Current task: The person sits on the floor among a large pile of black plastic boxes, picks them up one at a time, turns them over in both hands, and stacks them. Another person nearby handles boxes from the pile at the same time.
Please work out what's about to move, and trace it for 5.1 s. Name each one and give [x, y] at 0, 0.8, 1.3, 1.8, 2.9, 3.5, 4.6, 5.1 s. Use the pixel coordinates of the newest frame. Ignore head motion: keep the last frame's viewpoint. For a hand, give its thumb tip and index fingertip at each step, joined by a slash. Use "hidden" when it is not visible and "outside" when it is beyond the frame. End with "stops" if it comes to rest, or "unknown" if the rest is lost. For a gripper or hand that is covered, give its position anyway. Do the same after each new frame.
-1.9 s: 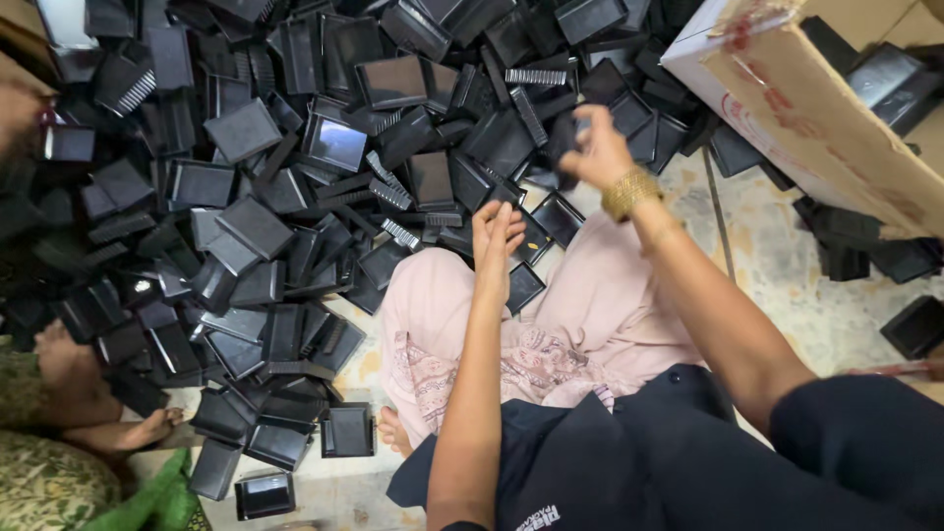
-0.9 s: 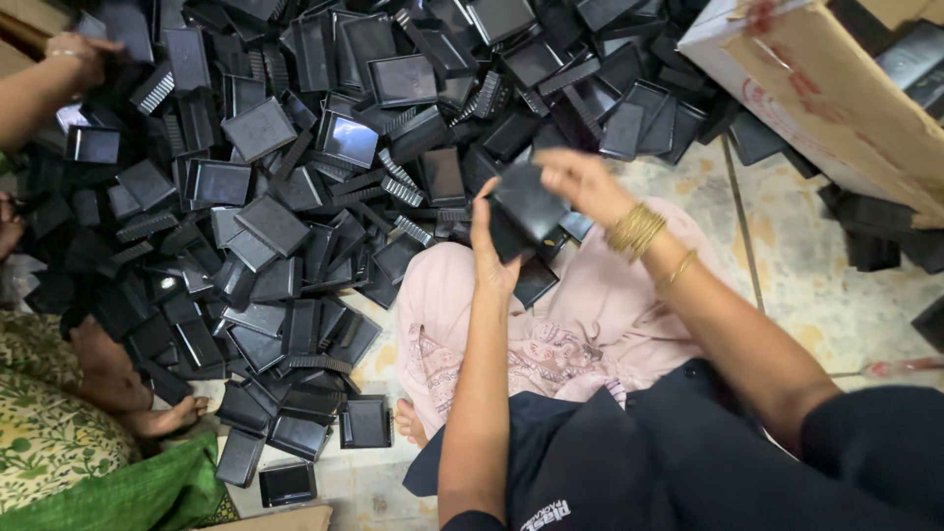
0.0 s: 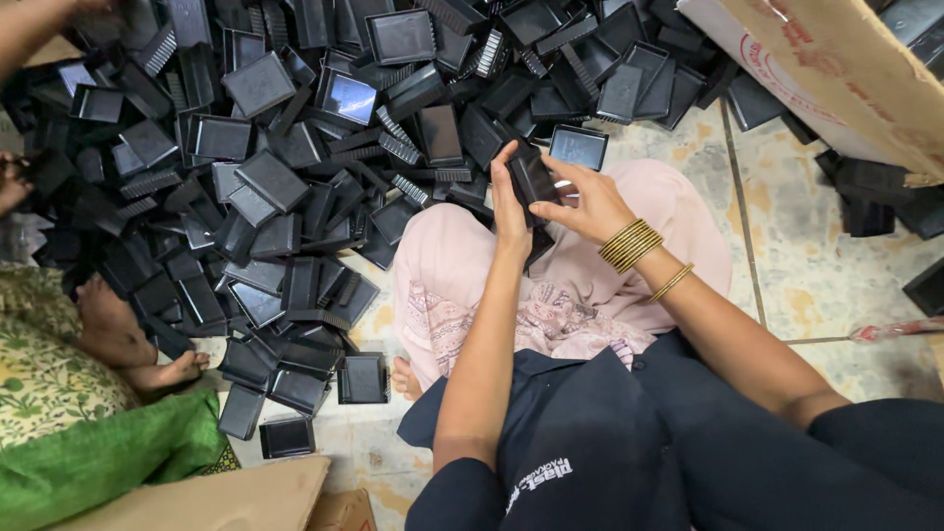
black plastic box tray: [524, 184] [521, 180] [514, 219] hidden hidden hidden hidden hidden
black plastic box lid: [535, 178] [528, 176] [517, 211] hidden hidden hidden hidden hidden
black plastic box tray: hidden hidden hidden hidden [478, 176] [517, 167] [524, 222] hidden
black plastic box lid: hidden hidden hidden hidden [504, 0] [526, 159] [526, 216] hidden
left hand: [493, 165]/[515, 145] [491, 165]/[509, 144] [470, 170]/[495, 195] [455, 170]/[486, 162] [441, 163]/[464, 140] [486, 159]/[504, 136] [475, 169]/[503, 196] [472, 167]/[498, 164]
right hand: [537, 212]/[548, 154] [526, 216]/[537, 156] [532, 246]/[533, 214] [818, 68]/[765, 31] [520, 23]/outside [519, 192]/[531, 127] [535, 240]/[534, 209] [728, 64]/[669, 45]

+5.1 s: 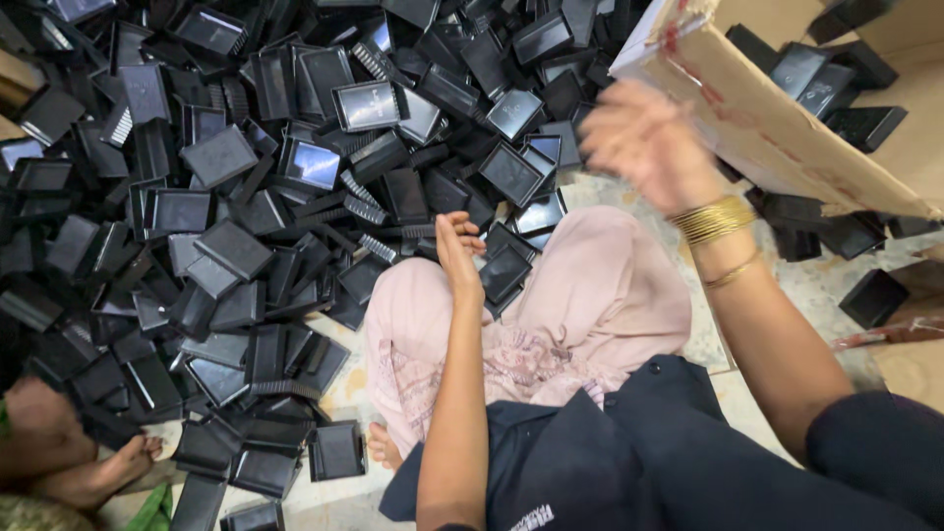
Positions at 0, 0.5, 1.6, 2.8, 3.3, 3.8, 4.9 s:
black plastic box tray: hidden hidden [453, 230] [439, 227] [481, 241] [489, 236] [494, 242]
black plastic box lid: hidden hidden hidden [521, 161] [492, 238] [501, 228] [499, 237]
left hand: [438, 221]/[463, 217] [463, 225]/[475, 227] [414, 228]/[449, 217] [388, 230]/[431, 199] [473, 223]/[477, 206] [453, 213]/[478, 202] [453, 213]/[471, 198]
right hand: [663, 122]/[610, 107] outside unknown

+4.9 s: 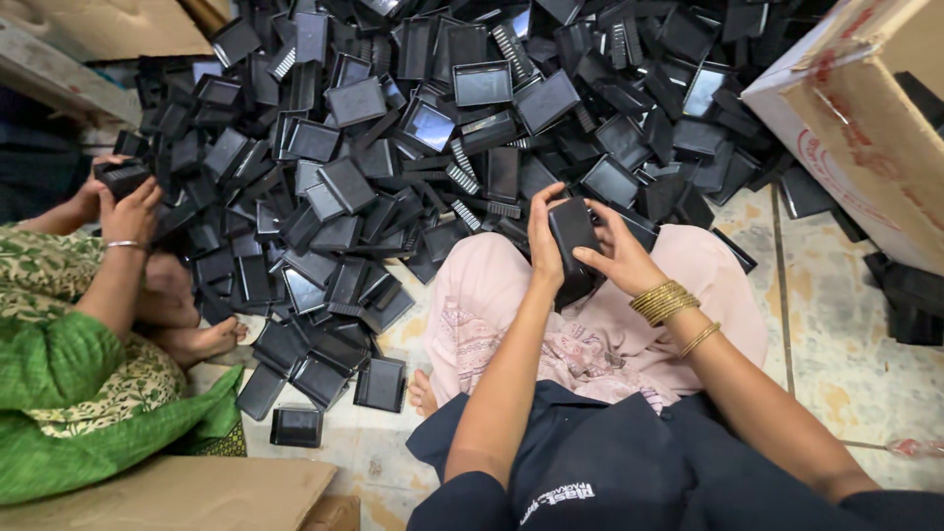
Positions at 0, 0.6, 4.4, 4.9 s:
left hand: [538, 202]/[559, 193] [525, 204]/[554, 221] unknown
right hand: [575, 257]/[583, 207] [607, 260]/[615, 235] [755, 257]/[769, 229] [752, 256]/[766, 228]

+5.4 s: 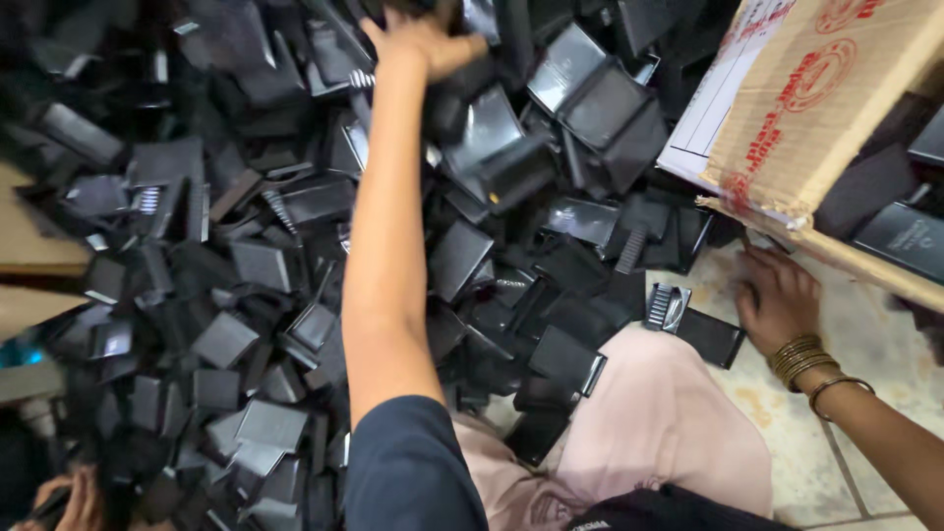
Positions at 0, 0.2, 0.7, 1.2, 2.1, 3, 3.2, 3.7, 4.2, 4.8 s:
black plastic box tray: hidden hidden hidden hidden hidden [449, 482] [452, 462] [533, 494] [541, 509] [553, 510]
black plastic box lid: hidden hidden hidden hidden hidden [695, 375] [696, 384] [555, 500] [550, 505] [563, 510]
left hand: [483, 45]/outside [505, 150]/[464, 96] outside [616, 154]/[577, 112] [463, 475]/[450, 450] [437, 483]/[419, 447] [469, 471]/[425, 453] [513, 505]/[512, 435] [511, 511]/[509, 442] [535, 479]/[532, 491]
right hand: [738, 291]/[745, 256] [735, 287]/[737, 255] [727, 291]/[735, 257] [732, 278]/[741, 246] [470, 251]/[448, 217] [692, 404]/[711, 342] [697, 421]/[700, 349] outside/[564, 452] outside/[549, 475] outside/[572, 510]

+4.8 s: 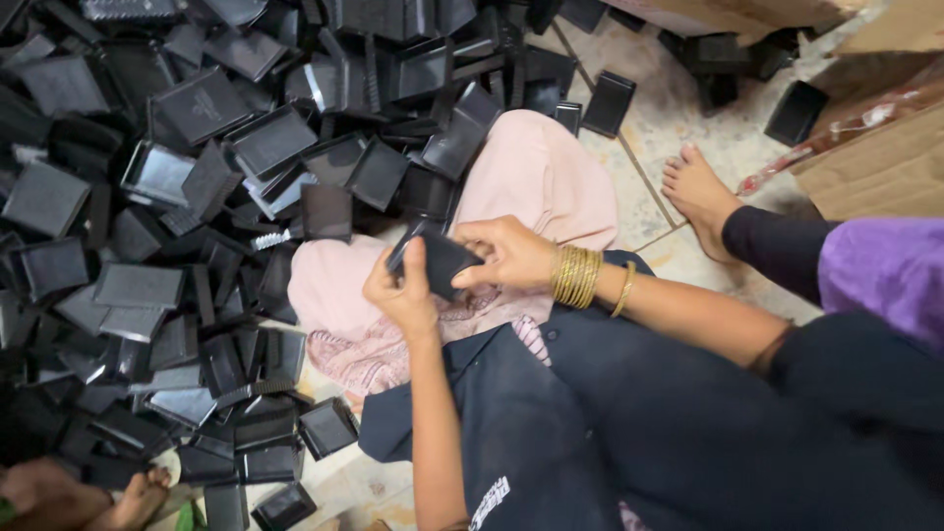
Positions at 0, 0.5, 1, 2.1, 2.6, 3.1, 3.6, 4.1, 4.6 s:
black plastic box lid: hidden hidden hidden [412, 216] [414, 245] hidden hidden hidden hidden
black ribbed plastic box tray: [283, 507] [283, 507] [283, 507] [283, 507] [283, 507] [283, 507] [277, 511] [301, 498] [287, 315]
black plastic box lid: hidden hidden hidden hidden hidden hidden [326, 222] [496, 177] [455, 169]
left hand: [415, 240]/[418, 260] [341, 271]/[341, 260] [428, 227]/[439, 207] [374, 232]/[383, 197] [381, 234]/[351, 221] [363, 261]/[329, 243] [293, 464]/[255, 502] [287, 494]/[265, 529] [295, 338]/[278, 329]
right hand: [459, 286]/[452, 259] [549, 58]/[543, 48] [545, 128]/[554, 115] [424, 251]/[401, 182] [434, 259]/[419, 213] [521, 124]/[515, 113] [361, 210]/[328, 217] [497, 170]/[495, 147] [469, 214]/[465, 164]

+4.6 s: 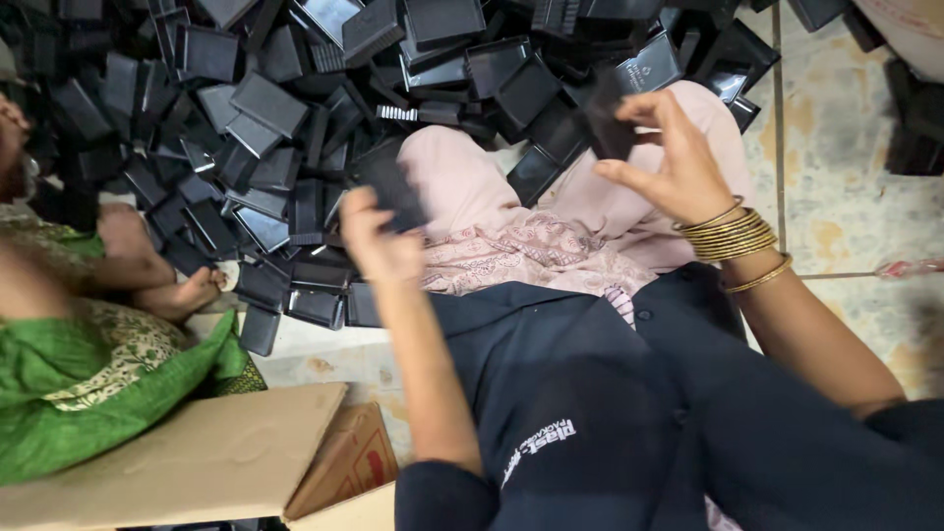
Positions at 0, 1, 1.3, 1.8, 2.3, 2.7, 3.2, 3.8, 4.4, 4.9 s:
black ribbed plastic box tray: [389, 189] [526, 167] [532, 173] [555, 183] hidden hidden hidden hidden hidden hidden
black plastic box lid: [612, 118] [550, 147] [541, 167] [554, 183] hidden hidden hidden hidden hidden hidden
black plastic box tray: [316, 305] [316, 305] [316, 305] [316, 305] [316, 305] [320, 299] [411, 243] [432, 202] [502, 180] [553, 215]
black plastic box lid: hidden hidden hidden hidden [654, 64] [649, 61] [683, 127] [526, 163] [510, 179] [556, 215]
left hand: [381, 215]/[370, 200] [506, 170]/[497, 126] [510, 173]/[501, 131] [526, 165]/[496, 128] [391, 228]/[378, 212] [318, 303]/[306, 314] [440, 248]/[403, 227] [402, 204]/[396, 164] [477, 195]/[467, 152] [542, 193]/[521, 190]
right hand: [602, 171]/[625, 117] [547, 187]/[563, 108] [536, 206]/[541, 132] [561, 214]/[549, 190] [689, 78]/[683, 51] [669, 89]/[662, 47] [696, 164]/[683, 103] [533, 207]/[531, 119] [519, 225]/[512, 136] [583, 239]/[578, 215]

